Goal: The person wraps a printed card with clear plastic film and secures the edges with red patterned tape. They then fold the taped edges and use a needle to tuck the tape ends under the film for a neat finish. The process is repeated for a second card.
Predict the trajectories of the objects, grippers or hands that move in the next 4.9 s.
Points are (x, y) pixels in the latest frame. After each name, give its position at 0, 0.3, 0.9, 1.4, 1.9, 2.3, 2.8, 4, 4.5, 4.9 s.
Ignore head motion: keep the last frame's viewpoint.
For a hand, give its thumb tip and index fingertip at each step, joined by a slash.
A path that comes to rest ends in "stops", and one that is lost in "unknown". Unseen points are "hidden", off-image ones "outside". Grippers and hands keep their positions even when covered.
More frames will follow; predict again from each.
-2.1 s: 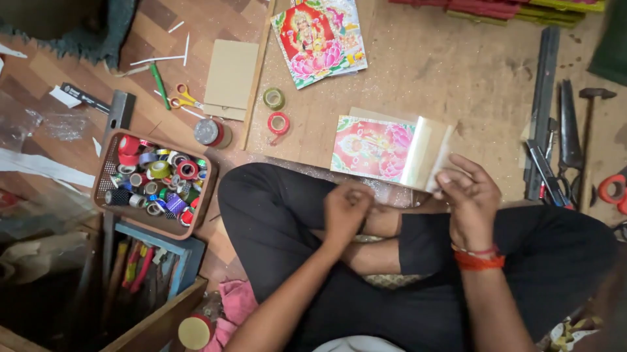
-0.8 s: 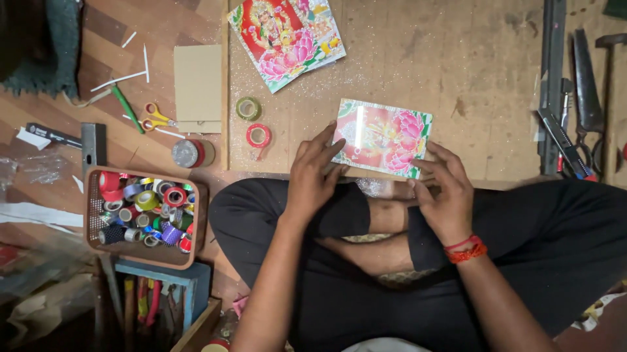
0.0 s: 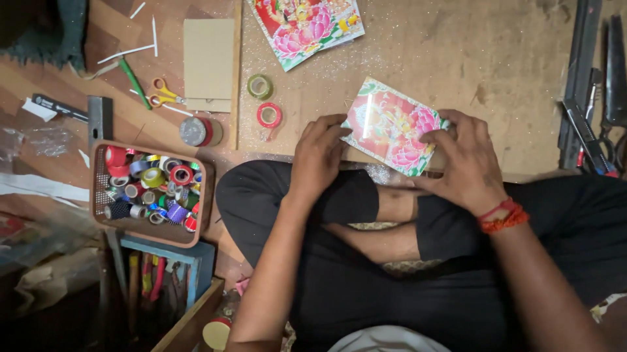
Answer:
printed deity card with pink lotus: (394, 126) (396, 126) (407, 119) (403, 117) (413, 95) (416, 98) (421, 100) (409, 102) (408, 100) (413, 99)
clear plastic sheet: (394, 126) (396, 125) (409, 117) (404, 116) (416, 93) (418, 96) (423, 98) (410, 101) (409, 98) (415, 97)
left hand: (343, 147)/(348, 126) (360, 94)/(357, 67) (370, 98)/(378, 64) (353, 138)/(355, 117) (369, 112)/(357, 81) (367, 116)/(358, 89) (372, 111)/(364, 87) (357, 119)/(347, 81) (363, 118)/(353, 90) (364, 117)/(356, 85)
right hand: (416, 178)/(423, 138) (441, 170)/(431, 135) (456, 154)/(451, 123) (461, 134)/(456, 118) (472, 117)/(482, 92) (476, 119)/(483, 97) (460, 114)/(481, 79) (444, 151)/(451, 142) (464, 123)/(459, 107) (468, 124)/(469, 110)

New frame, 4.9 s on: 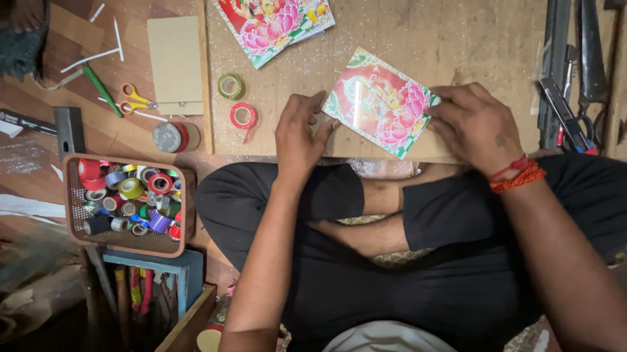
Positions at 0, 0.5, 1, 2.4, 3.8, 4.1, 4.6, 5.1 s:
red patterned tape roll: (243, 115) (243, 115) (243, 115) (243, 115) (235, 117) (314, 146) (401, 185) (418, 184)
left hand: (335, 124)/(324, 95) (335, 120)/(326, 97) (359, 66)/(363, 43) (353, 56)/(367, 44) (245, 124)/(225, 120) (324, 155)/(310, 138) (386, 180)/(384, 176) (326, 117)/(317, 116)
right hand: (433, 125)/(432, 111) (432, 125)/(439, 111) (410, 158)/(417, 142) (408, 163)/(412, 144) (393, 162)/(401, 117) (383, 182)/(391, 152) (411, 198)/(421, 191) (421, 191)/(420, 171)

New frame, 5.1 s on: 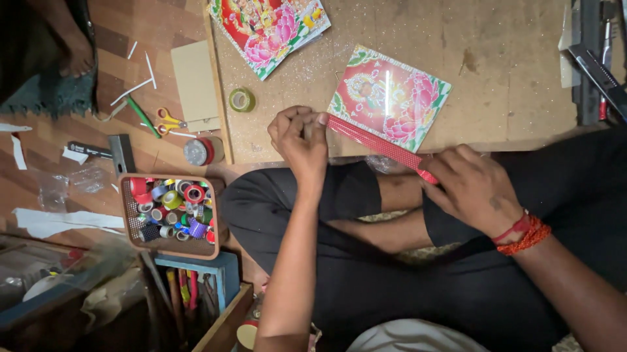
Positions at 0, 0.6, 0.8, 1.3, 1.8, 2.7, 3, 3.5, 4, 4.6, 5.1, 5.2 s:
red patterned tape roll: (429, 175) (430, 170) (431, 171) (427, 167) (426, 162) (410, 161) stops
left hand: (326, 117)/(317, 118) (331, 113)/(325, 113) (330, 113)/(325, 113) (330, 112)/(323, 113) (330, 110)/(322, 112) (327, 112)/(318, 114) (324, 113)/(316, 111) (324, 111)/(318, 111) (324, 109)/(318, 111) (340, 116)/(292, 76) (408, 146)/(375, 91) (382, 132)/(358, 82)
right hand: (426, 183)/(423, 162) (429, 176)/(422, 153) (429, 179)/(420, 153) (429, 178)/(415, 155) (430, 175)/(416, 151) (412, 147)/(399, 129) (408, 146)/(397, 127) (409, 144)/(398, 126) (409, 142)/(398, 124) (413, 145)/(396, 125) (425, 147)/(397, 124) (433, 149)/(400, 125)

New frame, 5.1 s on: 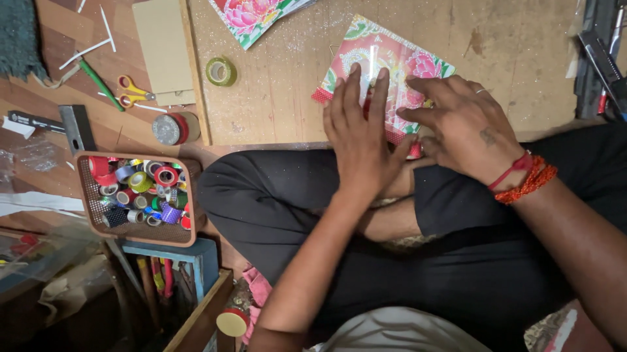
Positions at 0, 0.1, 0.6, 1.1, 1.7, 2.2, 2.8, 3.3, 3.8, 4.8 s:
printed deity card with pink lotus: (386, 76) (390, 76) (392, 115) (387, 118) (385, 113) (380, 116) (377, 123) (390, 120) (399, 162) (490, 199)
clear plastic sheet: (386, 76) (390, 76) (392, 115) (387, 118) (385, 113) (380, 116) (377, 123) (390, 120) (399, 162) (490, 199)
red patterned tape roll: (412, 151) (412, 151) (412, 151) (412, 151) (412, 151) (412, 151) (412, 151) (412, 151) (464, 162) (429, 177)
left hand: (412, 139)/(383, 75) (383, 121)/(363, 64) (356, 140)/(344, 111) (350, 159)/(339, 124) (347, 157)/(339, 121) (321, 159)/(332, 129) (304, 160)/(320, 127) (372, 115)/(373, 91) (365, 149)/(364, 133) (455, 222)/(442, 159)
right hand: (431, 141)/(403, 114) (439, 143)/(406, 116) (436, 162)/(420, 141) (428, 160)/(413, 142) (416, 159)/(410, 140) (381, 155)/(362, 129) (319, 162)/(326, 136) (393, 162)/(383, 155) (400, 177)/(404, 161) (509, 227)/(525, 220)

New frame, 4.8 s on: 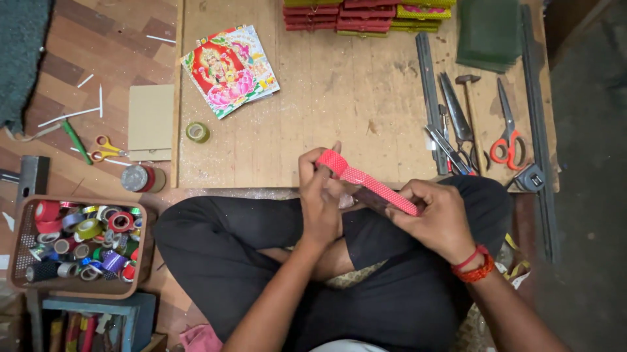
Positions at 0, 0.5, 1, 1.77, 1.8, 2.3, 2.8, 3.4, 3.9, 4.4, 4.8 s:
printed deity card with pink lotus: (380, 198) (392, 193) (407, 198) (380, 197) (379, 196) (380, 207) (384, 211) (381, 205) (406, 206) (413, 209) (415, 210)
clear plastic sheet: (380, 198) hidden hidden (380, 197) (379, 196) (380, 207) (384, 211) (381, 205) (406, 206) (413, 209) (415, 210)
red patterned tape roll: (332, 162) (345, 167) (342, 173) (318, 162) (314, 161) (315, 169) (315, 174) (306, 173) (391, 162) (329, 143) (330, 152)
left hand: (346, 182)/(341, 159) (385, 201)/(352, 149) (379, 196)/(342, 152) (364, 190)/(314, 143) (361, 190)/(311, 144) (356, 199)/(312, 154) (357, 202)/(311, 157) (351, 202)/(302, 158) (407, 221)/(401, 142) (375, 158)/(331, 119) (381, 165)/(330, 121)
right hand: (390, 210)/(398, 204) (391, 205)/(405, 180) (380, 188)/(376, 171) (427, 213)/(428, 203) (427, 214)/(427, 203) (430, 230)/(439, 213) (434, 233)/(460, 232) (434, 221)/(459, 228) (403, 214)/(407, 193) (410, 206)/(421, 192) (411, 212)/(425, 199)

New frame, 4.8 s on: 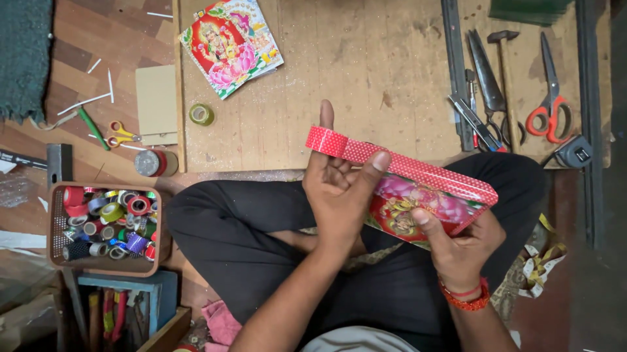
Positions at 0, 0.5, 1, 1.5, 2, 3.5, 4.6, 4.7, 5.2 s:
printed deity card with pink lotus: (423, 207) (386, 230) (337, 276) (338, 276) (336, 186) (342, 119) (358, 131) (361, 138) (335, 184)
clear plastic sheet: (423, 207) (386, 230) (337, 276) (338, 276) (336, 186) (342, 119) (358, 131) (361, 138) (335, 184)
red patterned tape roll: (326, 142) (319, 156) (307, 202) (309, 200) (250, 136) (284, 108) (296, 108) (297, 108) (308, 133)
left hand: (382, 157)/(325, 107) (367, 176)/(320, 124) (339, 222)/(312, 177) (337, 221)/(309, 175) (302, 142)/(242, 106) (334, 116)/(275, 82) (346, 128)/(289, 84) (352, 131)/(296, 79) (331, 173)/(309, 141)
right hand: (419, 207)/(436, 192) (385, 239)/(390, 221) (386, 273)/(378, 246) (341, 234)/(332, 205) (350, 192)/(351, 173) (377, 129)/(368, 102) (381, 134)/(389, 123) (389, 143)/(403, 135) (343, 193)/(343, 180)

